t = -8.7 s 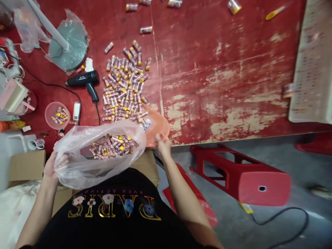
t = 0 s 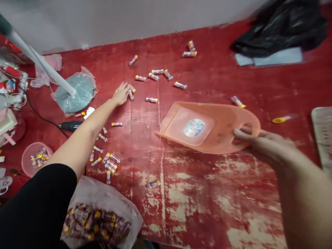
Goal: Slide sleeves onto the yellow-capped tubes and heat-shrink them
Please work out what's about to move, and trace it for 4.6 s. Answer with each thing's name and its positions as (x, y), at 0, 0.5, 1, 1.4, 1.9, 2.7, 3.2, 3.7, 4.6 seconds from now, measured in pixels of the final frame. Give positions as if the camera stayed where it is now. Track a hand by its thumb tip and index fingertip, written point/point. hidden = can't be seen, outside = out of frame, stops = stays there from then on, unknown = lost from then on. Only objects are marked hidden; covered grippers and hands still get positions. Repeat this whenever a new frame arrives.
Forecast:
orange plastic scoop: hidden hidden (134, 136) (126, 142) (118, 145) outside (127, 215) (159, 190) (133, 196)
pile of sleeved yellow-capped tubes: (106, 158) (106, 158) (107, 150) (106, 145) (101, 144) (100, 186) (100, 186) (113, 167) (109, 165)
left hand: (128, 93)/(131, 86) (125, 98)/(126, 96) (125, 128)/(122, 122) (110, 137)/(103, 130) (107, 133)/(100, 128) unknown

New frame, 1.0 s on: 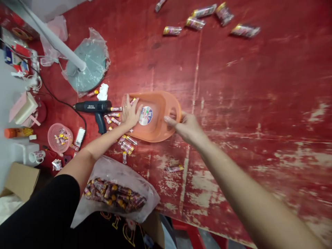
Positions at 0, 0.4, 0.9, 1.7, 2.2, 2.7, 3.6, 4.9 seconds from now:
orange plastic scoop: (153, 116) (143, 123) (133, 126) (93, 223) (142, 196) (181, 175) (150, 186) hidden
pile of sleeved yellow-capped tubes: (122, 131) (121, 127) (115, 126) (114, 168) (114, 168) (128, 148) (123, 150) hidden
left hand: (142, 107)/(139, 100) (124, 118)/(116, 110) (121, 114)/(113, 109) unknown
right hand: (163, 119)/(163, 114) (151, 124)/(153, 120) (138, 126)/(142, 124) outside unknown

